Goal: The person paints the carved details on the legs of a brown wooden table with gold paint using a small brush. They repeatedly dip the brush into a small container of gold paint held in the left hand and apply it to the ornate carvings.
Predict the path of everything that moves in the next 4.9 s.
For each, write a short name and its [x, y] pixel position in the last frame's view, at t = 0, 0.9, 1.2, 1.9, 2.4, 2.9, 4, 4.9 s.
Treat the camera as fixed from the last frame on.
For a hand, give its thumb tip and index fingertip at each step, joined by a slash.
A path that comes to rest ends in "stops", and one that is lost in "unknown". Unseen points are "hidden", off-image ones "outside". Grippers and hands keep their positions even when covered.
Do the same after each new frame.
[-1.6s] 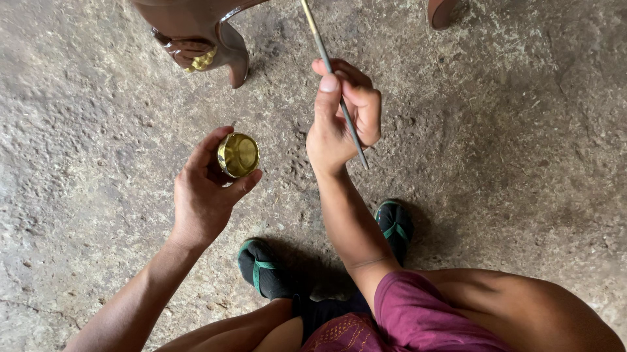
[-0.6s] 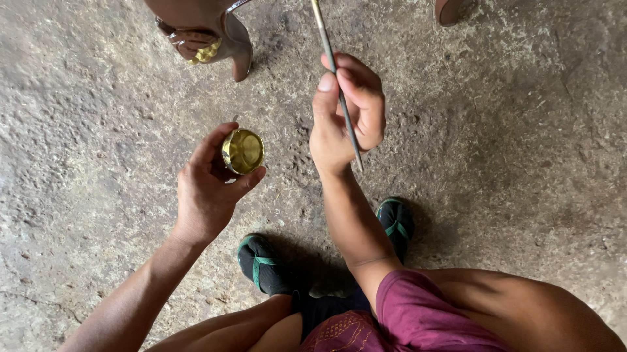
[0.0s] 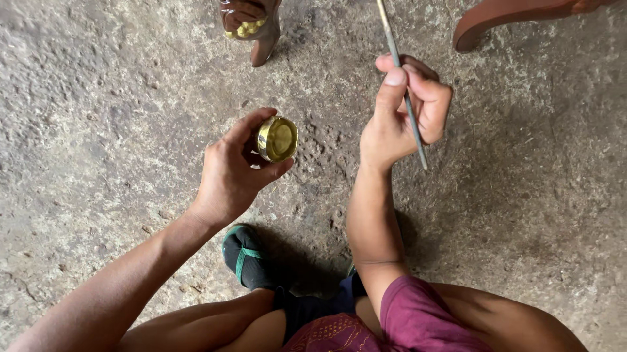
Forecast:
thin grey-handled paintbrush: [397, 64] [433, 35] [448, 30] [458, 15] [456, 29] [451, 17] [402, 74] [399, 58]
right hand: [400, 72]/[407, 81] [439, 39]/[441, 44] [471, 37]/[464, 49] [475, 18]/[464, 32] [481, 33]/[475, 47] [475, 20]/[465, 22] [403, 88]/[414, 83] [408, 69]/[397, 84]

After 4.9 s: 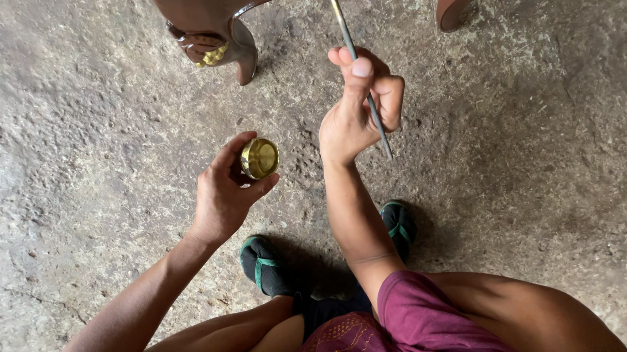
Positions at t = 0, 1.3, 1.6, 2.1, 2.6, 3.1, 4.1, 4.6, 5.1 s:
thin grey-handled paintbrush: [354, 56] [341, 66] [340, 66] [348, 64] [339, 69] [336, 70] [333, 71] [370, 86] [323, 159]
small gold paint container: [259, 158] [259, 160] [259, 160] [258, 161] [259, 162] [259, 162] [259, 163] [246, 152] [241, 130]
left hand: [275, 179]/[252, 134] [275, 179]/[253, 135] [274, 180]/[253, 136] [274, 180]/[251, 135] [274, 181]/[252, 137] [275, 182]/[253, 137] [274, 183]/[252, 138] [263, 171]/[238, 127] [258, 151]/[224, 101]
right hand: [363, 66]/[360, 81] [342, 74]/[347, 81] [343, 75]/[347, 82] [351, 71]/[353, 84] [340, 77]/[345, 84] [336, 78]/[344, 86] [330, 74]/[343, 84] [371, 95]/[383, 90] [303, 151]/[317, 149]

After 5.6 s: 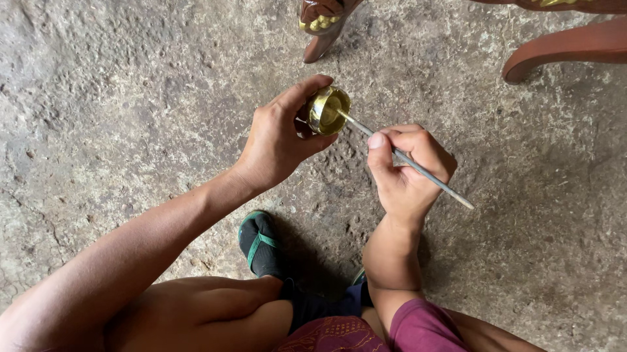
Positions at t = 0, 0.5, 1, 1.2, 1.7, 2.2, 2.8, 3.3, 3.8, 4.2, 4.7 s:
thin grey-handled paintbrush: [398, 154] [408, 150] [416, 136] [419, 137] [505, 88] [504, 80] [470, 93] [468, 89] [458, 88] stops
small gold paint container: [328, 110] [329, 110] [325, 105] [322, 102] [319, 108] [317, 113] [317, 116] stops
left hand: [334, 137]/[327, 78] [336, 136]/[327, 77] [334, 130]/[321, 70] [330, 128]/[316, 67] [328, 134]/[318, 76] [325, 137]/[317, 84] [326, 142]/[317, 87] stops
right hand: [375, 131]/[388, 142] [392, 133]/[399, 137] [409, 137]/[418, 130] [413, 139]/[422, 132] [510, 94]/[509, 104] [508, 77]/[507, 88] [463, 101]/[474, 100] [456, 85]/[471, 87] [447, 84]/[461, 86] stops

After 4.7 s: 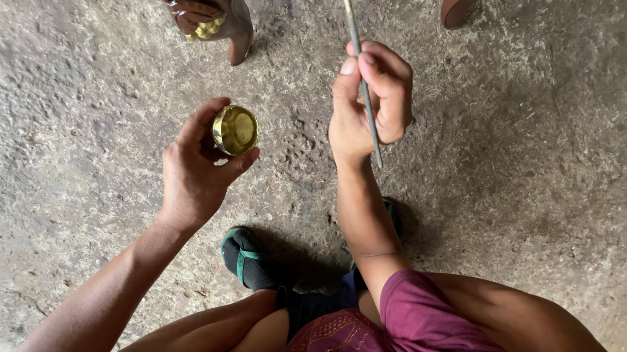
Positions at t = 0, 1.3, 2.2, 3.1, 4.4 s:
thin grey-handled paintbrush: [360, 61] [360, 57] [366, 63] [386, 30] [364, 85]
right hand: [349, 59]/[360, 59] [352, 56]/[364, 57] [360, 62]/[370, 64] [401, 39]/[398, 41] [380, 91]/[374, 90]

